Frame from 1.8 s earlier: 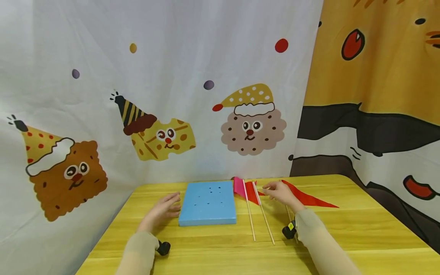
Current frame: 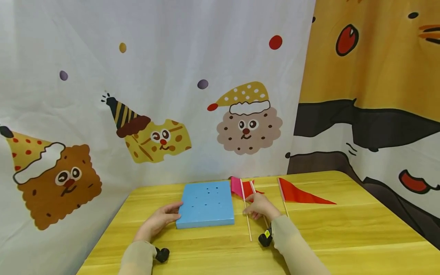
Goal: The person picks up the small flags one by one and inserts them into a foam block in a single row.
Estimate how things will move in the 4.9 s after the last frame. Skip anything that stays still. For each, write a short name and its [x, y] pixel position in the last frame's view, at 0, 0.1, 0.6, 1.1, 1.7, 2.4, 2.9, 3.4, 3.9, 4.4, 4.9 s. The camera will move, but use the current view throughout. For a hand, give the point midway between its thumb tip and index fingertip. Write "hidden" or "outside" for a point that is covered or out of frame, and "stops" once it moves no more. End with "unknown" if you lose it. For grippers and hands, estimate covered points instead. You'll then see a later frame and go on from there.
pink pennant flag on a stick: [244, 196] [244, 196] [246, 197] [246, 198] [249, 196] [246, 176] [246, 166] [238, 163] [230, 155] [222, 151] [214, 152]
right hand: [245, 207] [244, 208] [248, 208] [248, 208] [251, 202] [250, 188] [248, 181] [238, 179] [228, 171] [221, 167] [211, 166]

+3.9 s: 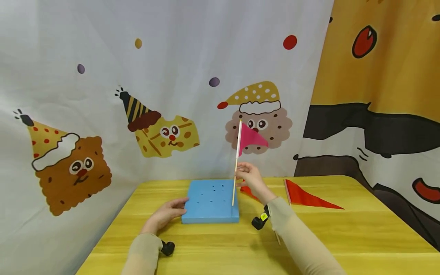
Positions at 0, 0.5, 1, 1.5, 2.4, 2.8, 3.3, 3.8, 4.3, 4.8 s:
pink pennant flag on a stick: [238, 154] [230, 150] [222, 150] [214, 152] [207, 158] [207, 159] [202, 163] stops
right hand: [236, 170] [228, 166] [218, 164] [211, 166] [204, 172] [203, 174] [200, 177] [201, 179] [216, 177] [247, 186]

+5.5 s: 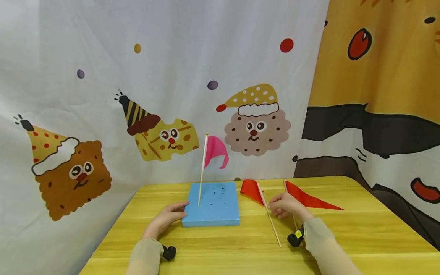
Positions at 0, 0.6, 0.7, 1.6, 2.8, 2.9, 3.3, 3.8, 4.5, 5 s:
red pennant flag with curled tip: [264, 202] [265, 203] [265, 203] [269, 202] [269, 173] [268, 173] [259, 166] [246, 157] [227, 156] [221, 159]
right hand: [270, 207] [269, 213] [269, 214] [271, 211] [269, 185] [267, 184] [257, 178] [243, 170] [223, 169] [218, 170]

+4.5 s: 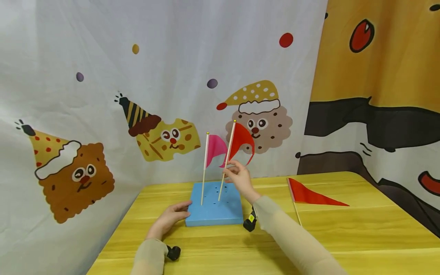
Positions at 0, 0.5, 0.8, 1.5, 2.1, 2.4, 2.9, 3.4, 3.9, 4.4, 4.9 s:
red pennant flag with curled tip: [228, 155] [223, 158] [221, 159] [219, 161] [218, 166] stops
right hand: [225, 168] [220, 169] [218, 169] [216, 172] [216, 176] [216, 176] [232, 175] [269, 177] [298, 187] [301, 204] [297, 209]

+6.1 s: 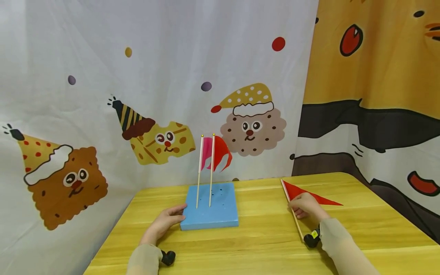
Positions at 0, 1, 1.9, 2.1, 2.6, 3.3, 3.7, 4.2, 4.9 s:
red pennant flag on a stick: [289, 200] [288, 182] [272, 167] [265, 164] [246, 161] [229, 156] [223, 156] [223, 157] [222, 161]
right hand: [290, 207] [290, 187] [275, 171] [268, 169] [249, 167] [230, 164] [225, 164] [223, 166] [223, 169]

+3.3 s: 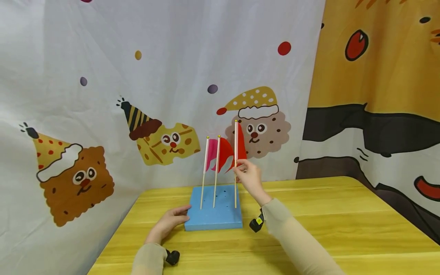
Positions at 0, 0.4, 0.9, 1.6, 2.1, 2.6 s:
red pennant flag on a stick: [236, 156] [231, 156] [231, 158] [229, 163] [229, 165] [231, 166]
right hand: [234, 166] [229, 165] [228, 167] [228, 170] [227, 172] [228, 174]

